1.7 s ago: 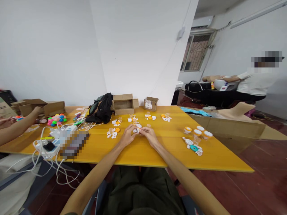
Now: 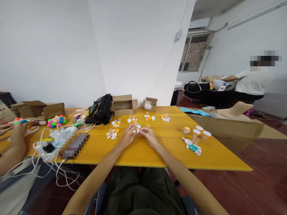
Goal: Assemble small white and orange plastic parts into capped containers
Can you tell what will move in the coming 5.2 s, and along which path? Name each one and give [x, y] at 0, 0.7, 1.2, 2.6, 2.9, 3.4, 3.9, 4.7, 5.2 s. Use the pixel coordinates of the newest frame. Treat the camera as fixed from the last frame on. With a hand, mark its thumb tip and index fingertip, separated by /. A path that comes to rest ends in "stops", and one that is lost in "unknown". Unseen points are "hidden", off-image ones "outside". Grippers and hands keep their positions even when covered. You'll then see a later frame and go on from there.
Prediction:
clear plastic cup: [148, 127] [148, 127] [148, 127] [147, 128] [142, 131] stops
left hand: [136, 133]/[139, 131] [136, 133]/[139, 131] [137, 133]/[139, 130] [139, 136]/[140, 131] [140, 136]/[140, 130] stops
right hand: [138, 131]/[138, 132] [138, 131]/[138, 131] [139, 130]/[138, 133] [142, 130]/[143, 127] [139, 133]/[139, 130] [139, 133]/[139, 133] [139, 131]/[142, 137] [138, 134]/[139, 132] [137, 135]/[138, 132]

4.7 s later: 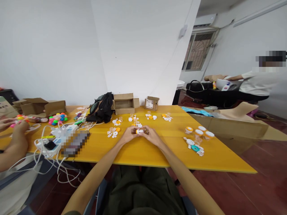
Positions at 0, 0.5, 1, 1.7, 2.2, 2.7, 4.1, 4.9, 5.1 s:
left hand: [142, 136]/[140, 130] [143, 136]/[140, 130] [140, 130]/[140, 132] [140, 135]/[141, 132] [142, 135]/[141, 131] [141, 136]/[141, 132] [141, 132]/[139, 128] stops

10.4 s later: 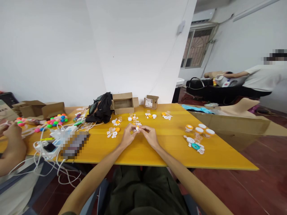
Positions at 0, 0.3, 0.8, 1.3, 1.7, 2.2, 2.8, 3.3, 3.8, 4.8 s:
white and orange container assembly: [137, 129] [137, 129] [137, 129] [137, 128] [138, 128] [138, 128] [144, 128] hidden hidden [189, 123]
left hand: [140, 131]/[138, 129] [139, 131]/[137, 129] [142, 135]/[140, 128] [137, 127]/[139, 130] [140, 130]/[139, 129] [140, 131]/[138, 128] [139, 133]/[139, 126] [139, 132]/[139, 129] [135, 129]/[136, 127] [128, 129]/[129, 123]
right hand: [138, 129]/[137, 129] [138, 129]/[137, 129] [138, 129]/[137, 129] [139, 128]/[137, 129] [139, 128]/[138, 129] [139, 127]/[138, 129] [141, 126]/[144, 125] [182, 119]/[179, 118] [178, 117]/[177, 117] [133, 125]/[134, 119]

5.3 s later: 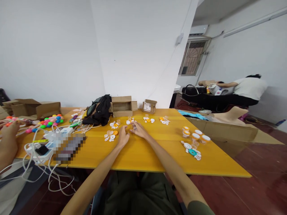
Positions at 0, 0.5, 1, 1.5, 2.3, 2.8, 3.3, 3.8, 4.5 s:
white round plastic cap: [135, 127] [135, 134] [142, 137] [142, 138] [146, 133] [147, 133] [147, 132] [148, 132] hidden
bunch of small white plastic parts: [134, 129] [134, 135] [136, 136] [139, 134] stops
left hand: [128, 134]/[128, 128] [128, 133]/[130, 127] [128, 135]/[134, 129] [130, 133]/[136, 131] [135, 134]/[136, 136] [133, 135]/[135, 135] [133, 134]/[134, 133] [128, 129]/[131, 129] [132, 136]/[134, 136]
right hand: [130, 131]/[129, 126] [129, 137]/[127, 129] [136, 140]/[134, 137] [139, 140]/[135, 135] [145, 135]/[140, 133] [143, 135]/[140, 133] [148, 133]/[143, 132] [148, 133]/[145, 130] [143, 134]/[139, 132]

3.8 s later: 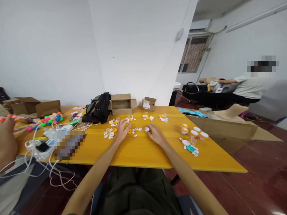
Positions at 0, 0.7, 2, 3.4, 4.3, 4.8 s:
left hand: [127, 127]/[130, 126] [131, 133]/[133, 134] [130, 133]/[133, 131] [128, 133]/[128, 134] [135, 131]/[135, 133] [135, 130]/[137, 131]
right hand: [147, 130]/[144, 127] [142, 132]/[138, 130] [144, 131]/[141, 130] [141, 133]/[138, 133] stops

